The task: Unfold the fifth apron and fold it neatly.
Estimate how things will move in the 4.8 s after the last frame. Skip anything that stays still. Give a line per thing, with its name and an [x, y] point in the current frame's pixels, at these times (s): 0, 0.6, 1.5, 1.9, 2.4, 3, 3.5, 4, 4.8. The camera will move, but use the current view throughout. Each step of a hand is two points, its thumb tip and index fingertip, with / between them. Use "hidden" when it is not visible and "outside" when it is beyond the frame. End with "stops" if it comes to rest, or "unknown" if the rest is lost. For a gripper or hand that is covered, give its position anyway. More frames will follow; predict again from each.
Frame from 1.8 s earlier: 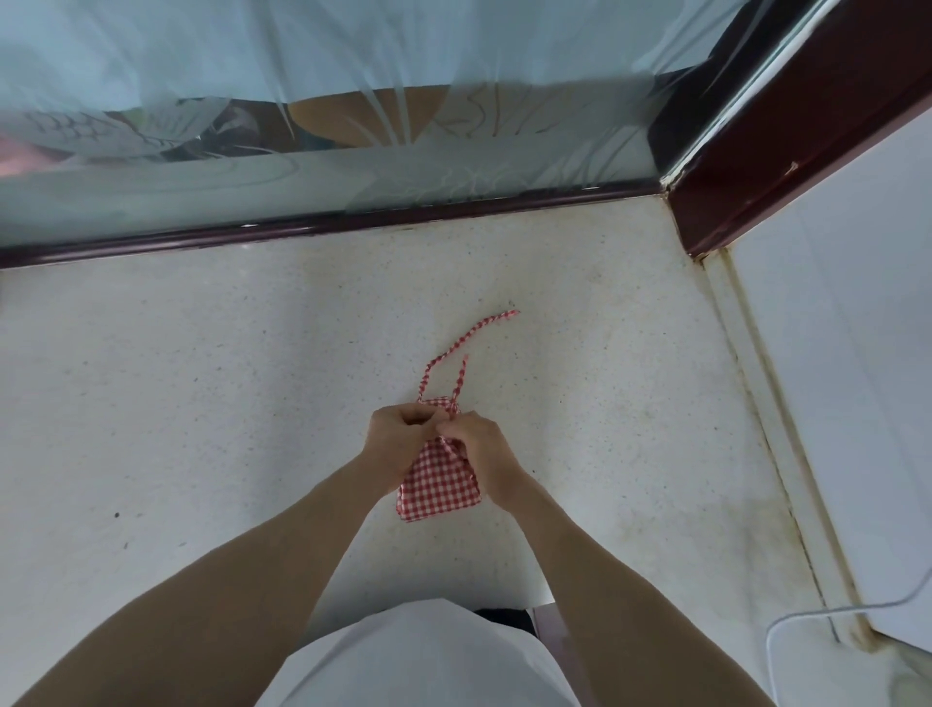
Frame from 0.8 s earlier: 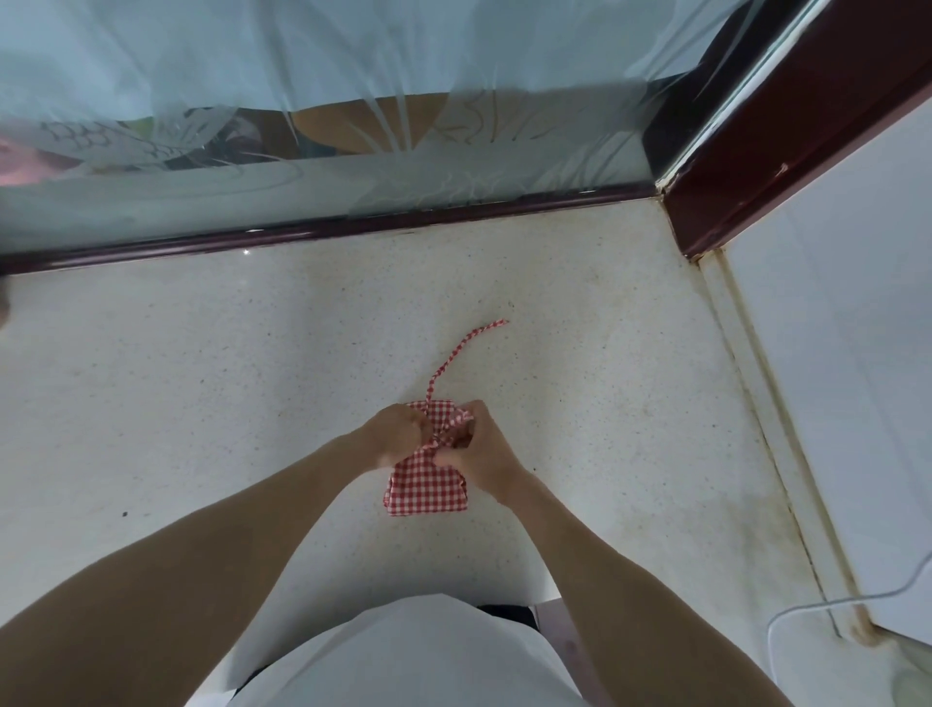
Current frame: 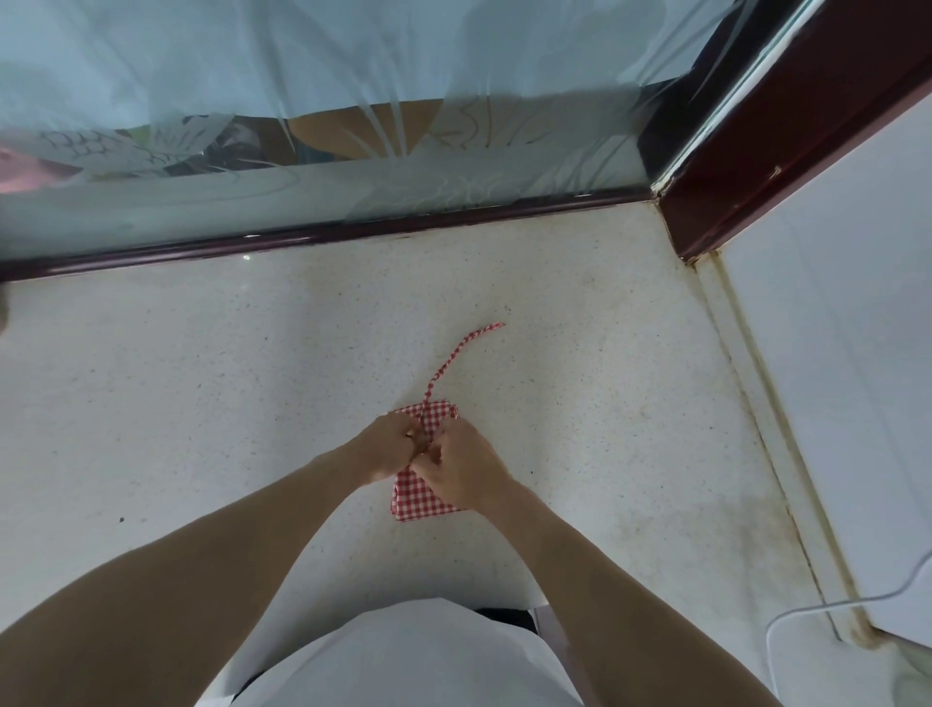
red and white checkered apron: [421, 478] [435, 463] [437, 453] [454, 452] [437, 499] [429, 480] stops
left hand: [417, 437]/[424, 446] [392, 440]/[383, 443] [383, 429]/[378, 450] [420, 420]/[402, 444] [466, 437]/[455, 457] [434, 431]/[440, 438] [439, 451]/[454, 444] [426, 439]/[429, 457] [418, 432]/[415, 431]
right hand: [419, 455]/[437, 470] [488, 446]/[476, 462] [465, 428]/[485, 447] [480, 425]/[490, 442] [458, 441]/[457, 455] [445, 443]/[459, 467] [438, 435]/[439, 438] [419, 461]/[431, 450] [417, 454]/[418, 456]

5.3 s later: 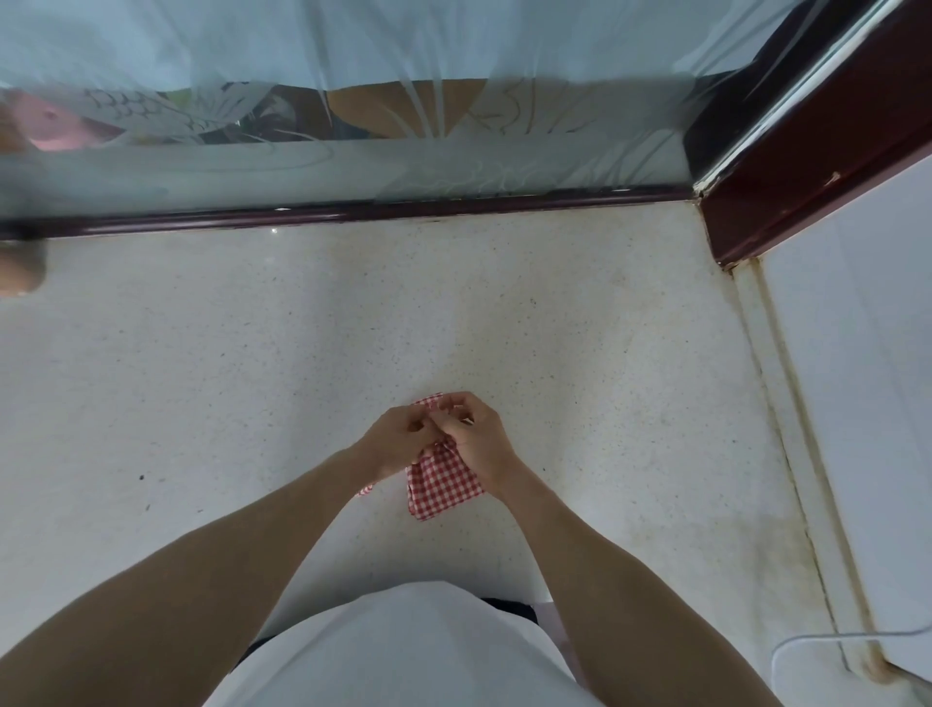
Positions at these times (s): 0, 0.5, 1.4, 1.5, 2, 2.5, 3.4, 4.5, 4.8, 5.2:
red and white checkered apron: [440, 465] [423, 457] [418, 447] [414, 449] [417, 452] [431, 425] [435, 402] [670, 503] outside hidden
left hand: [440, 427]/[442, 435] [425, 405]/[422, 415] [427, 409]/[417, 421] [427, 408]/[418, 420] [414, 399]/[407, 410] [389, 393]/[384, 390] [378, 377]/[388, 377] [676, 307]/[716, 351] outside unknown
right hand: [436, 414]/[434, 410] [422, 432]/[432, 418] [428, 437]/[434, 425] [416, 442]/[430, 431] [425, 437]/[441, 460] [449, 474]/[466, 491] [439, 425]/[456, 444] [851, 518]/[835, 643] unknown

